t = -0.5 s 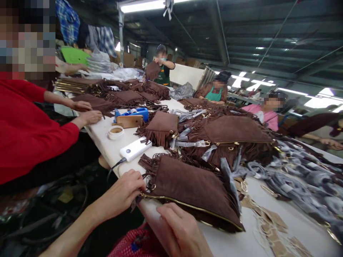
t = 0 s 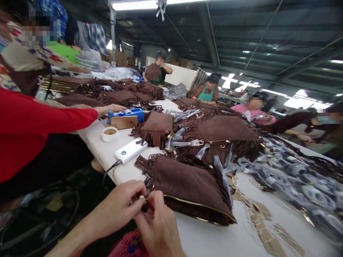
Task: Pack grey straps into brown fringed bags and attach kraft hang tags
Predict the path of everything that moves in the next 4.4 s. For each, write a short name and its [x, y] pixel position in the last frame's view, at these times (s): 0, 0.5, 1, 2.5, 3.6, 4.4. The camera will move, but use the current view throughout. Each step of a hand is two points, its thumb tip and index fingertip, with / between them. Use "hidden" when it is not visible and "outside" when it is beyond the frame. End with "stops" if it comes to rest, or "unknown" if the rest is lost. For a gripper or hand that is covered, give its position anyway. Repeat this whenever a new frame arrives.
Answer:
brown fringed bag: [186, 186] [186, 185] [181, 182] [176, 180] [170, 170] [169, 171]
left hand: [143, 197]/[142, 205] [145, 197]/[143, 204] [139, 181]/[136, 187] [221, 217]/[234, 215] [210, 213]/[230, 205] [209, 214]/[228, 211]
right hand: [139, 210]/[144, 208] [156, 204]/[151, 206] [230, 216]/[233, 221] [303, 240]/[292, 243] [258, 206]/[262, 212] [237, 204]/[227, 201]

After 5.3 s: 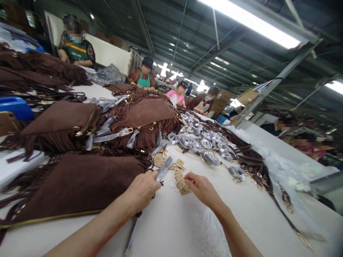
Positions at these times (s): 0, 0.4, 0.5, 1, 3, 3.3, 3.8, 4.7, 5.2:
brown fringed bag: [86, 184] [85, 183] [84, 182] [81, 185] [71, 185] [86, 185] [90, 183] stops
kraft hang tag: [183, 187] [183, 187] [183, 187] [180, 182] [144, 176] [158, 179] [180, 185] [172, 205] hidden
left hand: [151, 189]/[155, 194] [141, 163]/[141, 153] [140, 164]/[142, 152] [146, 167]/[151, 169] [142, 160]/[140, 169] [141, 158]/[141, 165] [151, 172]/[151, 179] [157, 187]/[157, 188] [157, 177]/[153, 189]
right hand: [188, 180]/[185, 182] [189, 180]/[186, 180] [184, 182]/[183, 182] [185, 156]/[185, 163] [141, 161]/[137, 152] [143, 160]/[143, 164] [159, 159]/[161, 166] [163, 182]/[163, 191] [159, 182]/[155, 187]

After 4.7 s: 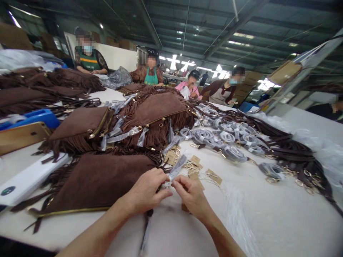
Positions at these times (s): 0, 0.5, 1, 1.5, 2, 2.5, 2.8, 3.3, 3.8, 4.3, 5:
kraft hang tag: [185, 207] hidden hidden hidden [183, 208] [180, 200] [180, 200] [181, 197] [180, 198] [179, 199] [179, 201]
left hand: [168, 187]/[168, 187] [167, 177]/[163, 189] [164, 188]/[163, 193] [154, 191]/[158, 194] [155, 181]/[157, 185] [161, 182]/[166, 177] [164, 169]/[163, 176] [165, 167]/[162, 173] [164, 167]/[162, 173] [162, 171]/[160, 171] [161, 183]/[164, 180]
right hand: [174, 181]/[175, 191] [170, 181]/[167, 187] [169, 188]/[170, 195] [162, 185]/[164, 191] [175, 174]/[175, 177] [182, 169]/[183, 172] [175, 170]/[176, 175] [171, 176]/[171, 182] [168, 176]/[168, 182] [166, 176]/[163, 180] [166, 177]/[163, 182]

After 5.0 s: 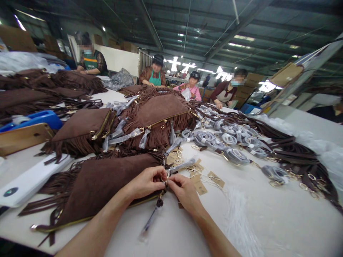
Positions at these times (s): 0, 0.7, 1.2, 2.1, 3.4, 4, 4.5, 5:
left hand: [164, 186]/[166, 183] [164, 175]/[162, 181] [163, 173]/[162, 179] [169, 185]/[173, 185] [166, 181]/[169, 181] [166, 180]/[166, 184] [168, 179]/[167, 183] [167, 175]/[163, 176]
right hand: [168, 180]/[165, 185] [169, 178]/[166, 187] [167, 185]/[164, 185] [173, 174]/[172, 181] [171, 177]/[173, 187] [170, 178]/[173, 189] [170, 179]/[174, 190] [170, 180]/[172, 182]

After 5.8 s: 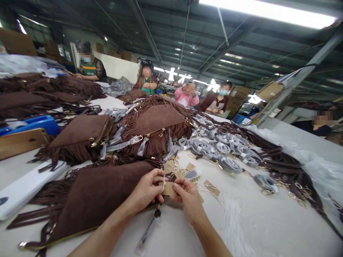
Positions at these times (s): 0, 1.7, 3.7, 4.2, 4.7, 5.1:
brown fringed bag: [99, 196] [125, 178] [97, 131] stops
brown fringed bag: [156, 120] [156, 120] [148, 123] [164, 139] [130, 198] [116, 220]
kraft hang tag: [170, 189] hidden [110, 163] stops
left hand: [166, 190]/[166, 177] outside unknown
right hand: [173, 183]/[176, 183] [142, 177]/[131, 180] [168, 120]/[165, 122] [166, 112]/[164, 117] [145, 172]/[143, 174] [86, 187]/[82, 194]

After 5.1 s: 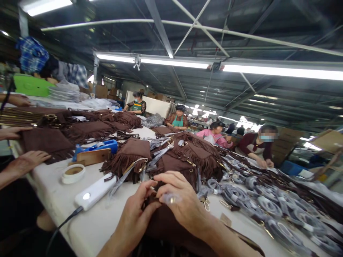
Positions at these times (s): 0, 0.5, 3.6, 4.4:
brown fringed bag: [174, 230] [162, 212] [166, 218] [166, 218]
left hand: [155, 201]/[158, 185] [126, 189]/[132, 184] outside outside
right hand: [160, 195]/[155, 200] [222, 200]/[221, 206] unknown

